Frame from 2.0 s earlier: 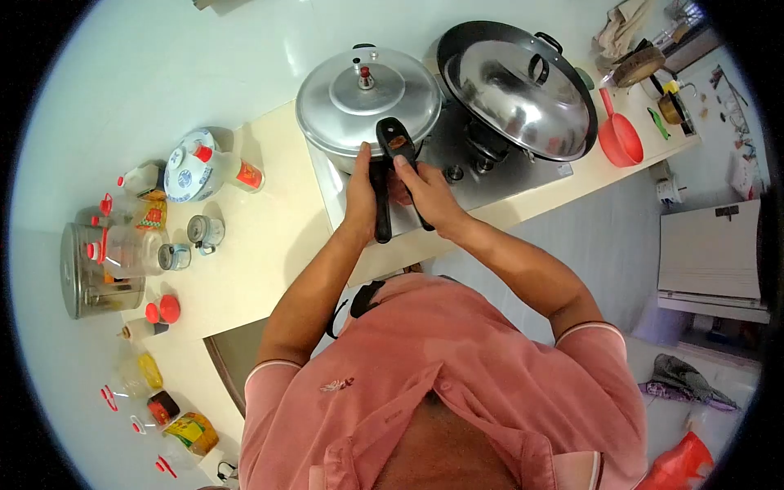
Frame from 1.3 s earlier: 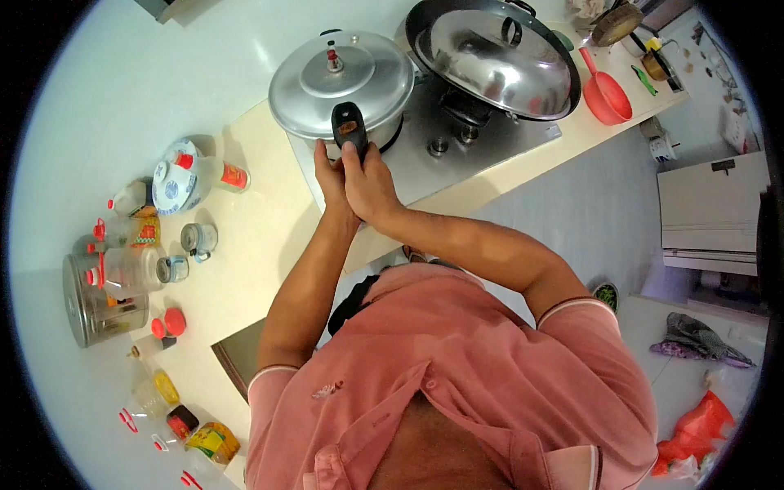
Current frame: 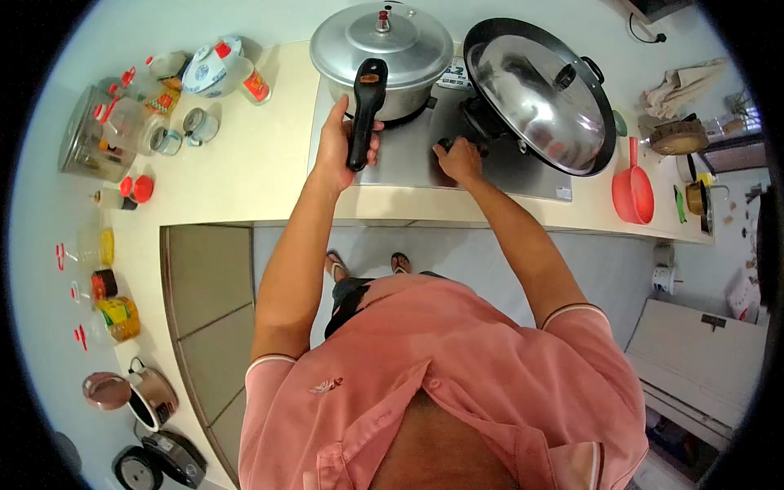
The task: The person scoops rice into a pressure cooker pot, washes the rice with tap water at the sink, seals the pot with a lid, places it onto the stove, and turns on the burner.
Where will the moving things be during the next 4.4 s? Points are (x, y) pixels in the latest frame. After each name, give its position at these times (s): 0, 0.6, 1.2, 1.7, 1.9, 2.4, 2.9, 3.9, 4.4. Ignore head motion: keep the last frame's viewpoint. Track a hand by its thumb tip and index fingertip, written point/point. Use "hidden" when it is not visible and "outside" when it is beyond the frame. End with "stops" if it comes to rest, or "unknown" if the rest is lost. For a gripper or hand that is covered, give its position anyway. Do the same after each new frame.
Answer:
left hand: (343, 97)/(378, 127) (328, 258)/(339, 267) (337, 306)/(344, 318) (346, 307)/(344, 315) stops
right hand: (436, 148)/(454, 150) (431, 147)/(452, 143) (440, 156)/(441, 144) (437, 157)/(436, 142) (438, 158)/(435, 139) (438, 157)/(437, 138) (438, 159)/(435, 139) stops

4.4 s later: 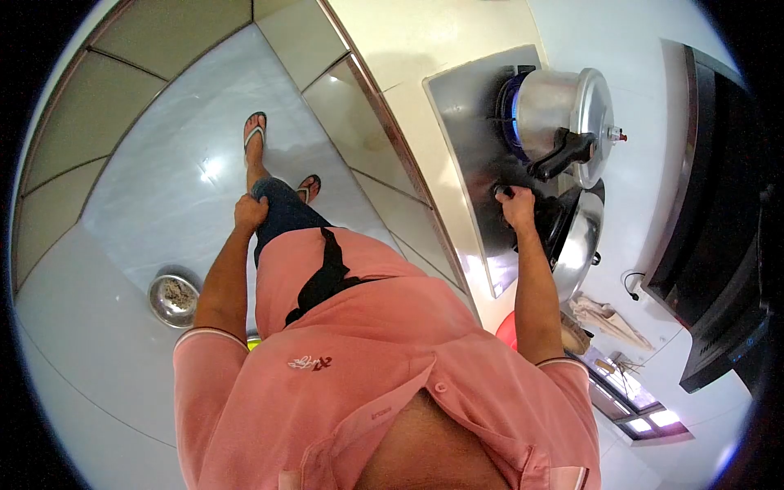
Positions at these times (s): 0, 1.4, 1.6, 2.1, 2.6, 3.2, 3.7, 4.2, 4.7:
left hand: (265, 198)/(252, 200) (261, 201)/(249, 206) (260, 201)/(248, 205) (260, 200)/(250, 206) (260, 199)/(248, 206) (254, 177)/(240, 186) (275, 181)/(263, 171) (308, 249)/(289, 246) (368, 327)/(362, 313)
right hand: (498, 196)/(505, 190) (499, 193)/(512, 186) (498, 193)/(511, 185) (497, 196)/(509, 185) (499, 196)/(511, 183) (482, 251)/(495, 242) (333, 357)/(339, 356) (334, 366)/(338, 364) (340, 385)/(343, 384)

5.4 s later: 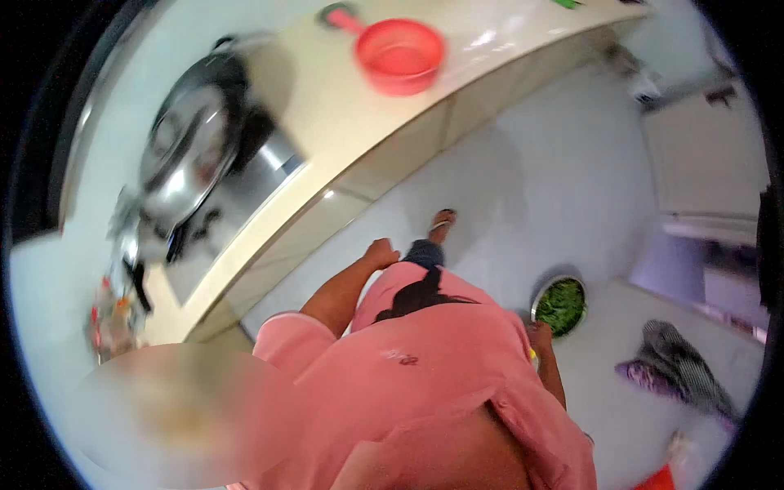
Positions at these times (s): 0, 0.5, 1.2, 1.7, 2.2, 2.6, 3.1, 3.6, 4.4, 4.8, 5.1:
left hand: (398, 254)/(385, 250) (452, 185)/(442, 186) (598, 162)/(594, 162) (606, 134)/(606, 131) (682, 172)/(679, 169) (690, 201)/(688, 196) (714, 246)/(713, 248) (715, 256)/(714, 257) (707, 327)/(704, 329) (705, 339)/(703, 339) (696, 379)/(695, 379)
right hand: (522, 329)/(529, 325) (571, 273)/(575, 271) (656, 283)/(655, 286) (738, 327)/(742, 343) (742, 339)/(747, 349) (751, 336)/(751, 342) (760, 294)/(761, 300) (721, 330)/(718, 331) (683, 369)/(680, 369) (677, 385)/(674, 384) (679, 399)/(676, 398)

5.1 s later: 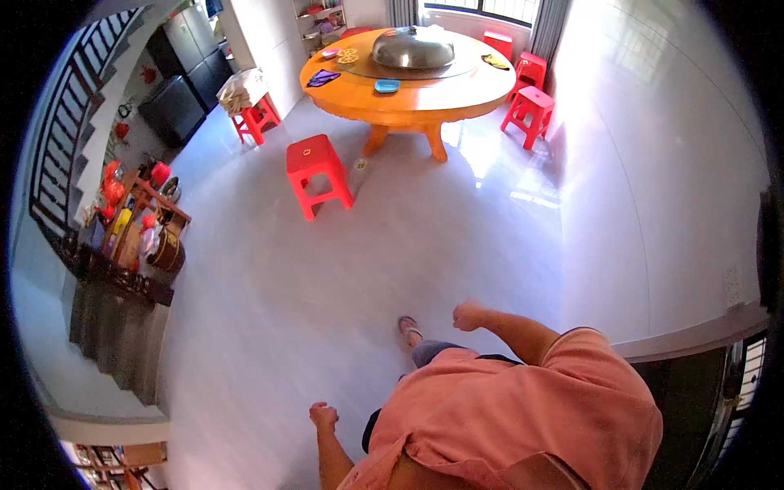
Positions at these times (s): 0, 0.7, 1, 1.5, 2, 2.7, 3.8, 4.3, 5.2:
purple and grey cloth: (322, 78) (322, 78) (322, 78) (322, 78) (322, 78) (324, 79) (242, 69) (245, 87) (241, 88)
left hand: (334, 407)/(330, 404) (303, 332)/(304, 338) (297, 300)/(296, 308) (249, 239)/(249, 243) (250, 197)/(250, 199) (270, 131)/(269, 135) (251, 100)/(247, 102) (251, 92)/(252, 93) (257, 96)/(262, 87)
right hand: (455, 327)/(462, 322) (402, 244)/(407, 245) (372, 228)/(378, 229) (336, 165)/(343, 163) (315, 107)/(323, 100) (315, 87)/(319, 84) (239, 70)/(244, 72) (246, 84)/(249, 84) (240, 84)/(241, 82)

